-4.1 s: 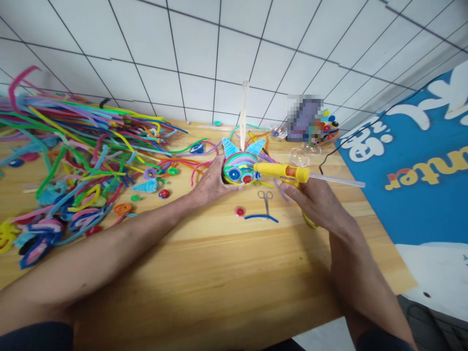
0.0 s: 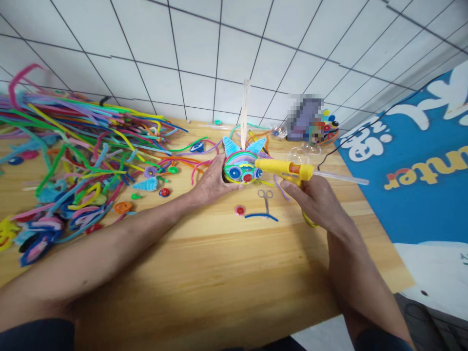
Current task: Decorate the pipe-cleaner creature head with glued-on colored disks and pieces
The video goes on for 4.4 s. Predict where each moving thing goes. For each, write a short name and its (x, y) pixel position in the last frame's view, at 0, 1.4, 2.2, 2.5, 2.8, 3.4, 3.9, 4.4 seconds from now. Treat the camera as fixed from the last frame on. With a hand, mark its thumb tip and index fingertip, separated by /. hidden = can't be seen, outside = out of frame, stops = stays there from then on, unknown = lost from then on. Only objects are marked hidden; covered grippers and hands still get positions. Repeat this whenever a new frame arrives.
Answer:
yellow hot glue gun: (291, 170) (351, 195) stops
red disk: (240, 210) (240, 210) (242, 215) (261, 193) (258, 168) (251, 164) stops
right hand: (279, 180)/(284, 188) (341, 210)/(347, 207) (246, 218)/(243, 215) (259, 197)/(259, 193) (259, 173)/(259, 168) (255, 167)/(255, 160) (253, 170)/(247, 166) (253, 168)/(247, 166)

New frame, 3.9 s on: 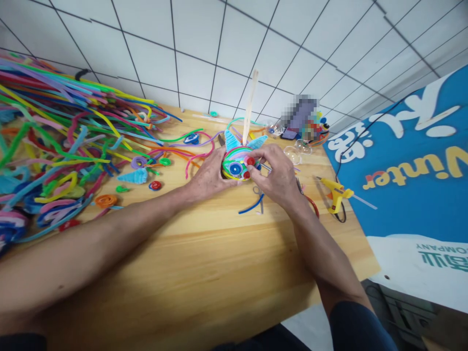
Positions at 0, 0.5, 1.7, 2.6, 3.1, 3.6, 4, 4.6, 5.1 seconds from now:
left hand: (243, 182)/(236, 152) (242, 182)/(236, 152) (243, 181)/(236, 152) (243, 181)/(235, 150) (242, 181)/(234, 149) (245, 182)/(229, 140) (225, 152)/(211, 121) (242, 170)/(241, 153) (245, 165)/(248, 148)
right hand: (252, 166)/(247, 161) (253, 164)/(247, 161) (252, 166)/(247, 160) (263, 160)/(261, 152) (265, 183)/(263, 177) (279, 205)/(275, 202) (269, 210)/(266, 213) (271, 209)/(265, 209) (261, 197)/(274, 177)

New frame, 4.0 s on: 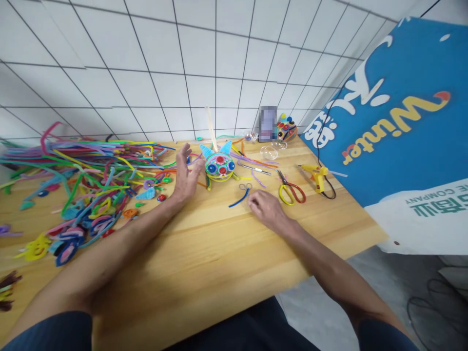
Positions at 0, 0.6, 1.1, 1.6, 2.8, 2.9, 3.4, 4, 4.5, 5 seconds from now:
left hand: (202, 159)/(190, 142) (215, 168)/(211, 157) (222, 166)/(220, 153) (221, 163)/(221, 158) (222, 165)/(225, 160) (223, 165)/(224, 160) (222, 165)/(224, 158) (222, 165)/(224, 159) (221, 163)/(220, 158) (178, 130)/(179, 132)
right hand: (252, 198)/(251, 201) (252, 196)/(248, 198) (241, 187)/(248, 170) (219, 174)/(230, 156) (227, 170)/(227, 159) (227, 170)/(227, 161) (225, 173)/(225, 161) (226, 172)/(225, 160) (226, 171)/(225, 158) (315, 157)/(309, 153)

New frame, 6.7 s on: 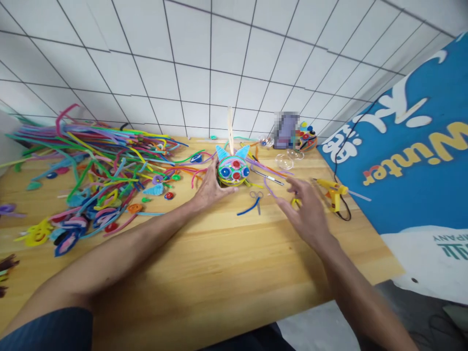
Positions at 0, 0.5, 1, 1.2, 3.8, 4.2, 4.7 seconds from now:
yellow hot glue gun: (334, 190) (334, 190) (335, 190) (333, 188) (342, 200) stops
left hand: (238, 190)/(221, 155) (237, 189)/(222, 157) (238, 188)/(222, 154) (239, 186)/(226, 158) (249, 305)/(248, 247) (237, 245)/(233, 248) (238, 251)/(235, 252)
right hand: (278, 197)/(286, 179) (362, 194)/(358, 205) (327, 196)/(334, 197) (325, 194)/(332, 200) (220, 286)/(209, 277) (253, 212)/(250, 212) (256, 206)/(254, 210)

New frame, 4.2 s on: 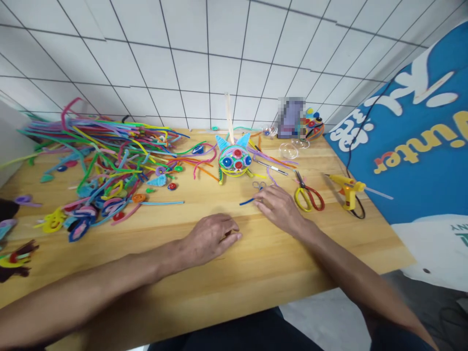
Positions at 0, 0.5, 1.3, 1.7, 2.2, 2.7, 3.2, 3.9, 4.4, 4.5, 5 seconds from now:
short dark blue pipe cleaner: (252, 200) (261, 198) hidden hidden (272, 188) (272, 188) hidden hidden hidden hidden hidden
light blue pipe cleaner: (162, 203) (162, 203) (177, 204) (155, 183) (233, 197) (238, 202) (241, 200) (235, 183) (235, 189) (235, 192) (231, 179)
left hand: (240, 233)/(236, 236) (241, 239)/(238, 240) (163, 210)/(174, 209) (150, 171)/(147, 176) (232, 198)/(228, 200) (229, 206)/(229, 201) (239, 204)/(239, 206) (233, 187)/(228, 193) (231, 192)/(229, 195) (230, 194)/(229, 198) (226, 176)/(223, 182)
right hand: (256, 201)/(253, 202) (259, 196)/(257, 200) (259, 200)/(258, 196) (259, 199)/(257, 195) (233, 208)/(228, 203) (250, 204)/(248, 208) (244, 198)/(244, 201) (240, 180)/(240, 185) (240, 185)/(239, 191) (238, 187)/(238, 194) (233, 181)/(234, 184)

